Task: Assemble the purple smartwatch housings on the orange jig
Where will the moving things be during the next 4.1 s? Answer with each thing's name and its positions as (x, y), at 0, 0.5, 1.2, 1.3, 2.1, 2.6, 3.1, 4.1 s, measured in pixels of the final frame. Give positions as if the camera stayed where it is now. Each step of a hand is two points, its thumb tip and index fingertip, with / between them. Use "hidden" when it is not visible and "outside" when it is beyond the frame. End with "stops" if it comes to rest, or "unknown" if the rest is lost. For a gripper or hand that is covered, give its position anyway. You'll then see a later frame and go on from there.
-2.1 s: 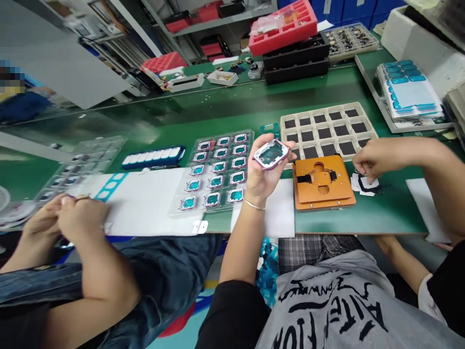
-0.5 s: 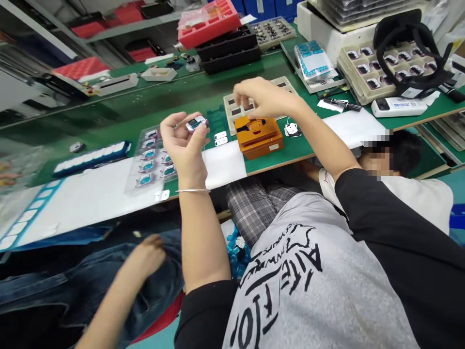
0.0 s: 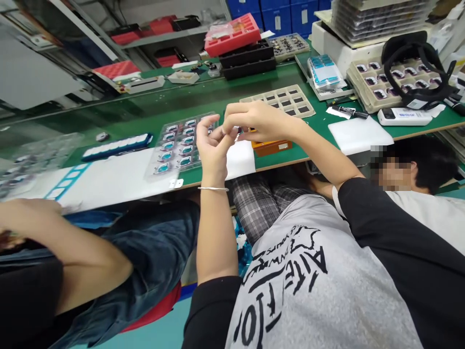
purple smartwatch housing: (238, 131) (236, 129) (256, 108) (266, 107) (232, 97) (214, 105) stops
left hand: (235, 129)/(218, 119) (242, 124)/(228, 114) (233, 99)/(224, 91) (227, 90)/(220, 88) (233, 126)/(231, 120) (236, 125)/(232, 120) stops
right hand: (236, 132)/(228, 134) (239, 125)/(236, 127) (246, 96)/(243, 98) (256, 95)/(253, 96) (252, 92)/(251, 95) (297, 138)/(298, 124) (300, 143)/(297, 133) (295, 140)/(296, 135)

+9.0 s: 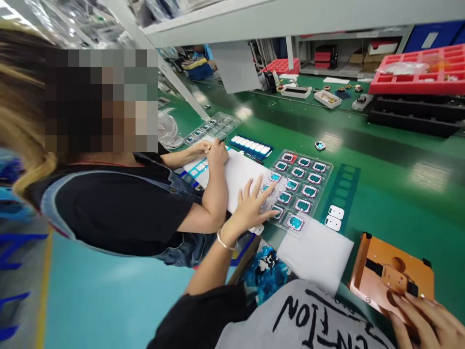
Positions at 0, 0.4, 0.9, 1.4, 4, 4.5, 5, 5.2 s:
teal film strip with white stickers: (341, 197) (341, 197) (345, 189) (296, 139) (275, 172) stops
left hand: (276, 201)/(270, 177) (288, 202)/(280, 184) (344, 221)/(348, 206) (300, 182)/(308, 166) unknown
right hand: (394, 304)/(402, 297) (397, 308)/(400, 301) (399, 309)/(404, 306) (400, 308)/(400, 305) outside outside outside outside

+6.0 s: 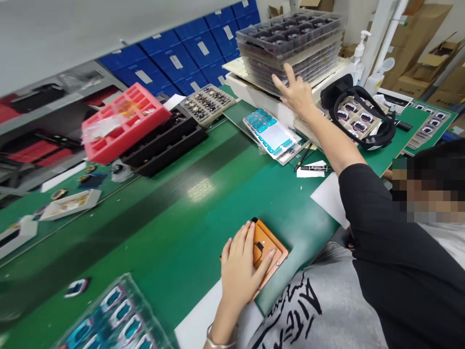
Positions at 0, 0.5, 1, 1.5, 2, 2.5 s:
left hand: (268, 248)/(253, 222) (271, 243)/(255, 221) (255, 249)/(248, 230) (273, 291)/(249, 266) (271, 288)/(248, 264) (266, 284)/(250, 258)
right hand: (284, 94)/(275, 80) (277, 109)/(268, 106) (246, 340)/(247, 320) outside outside/(287, 342) (297, 301)/(299, 290)

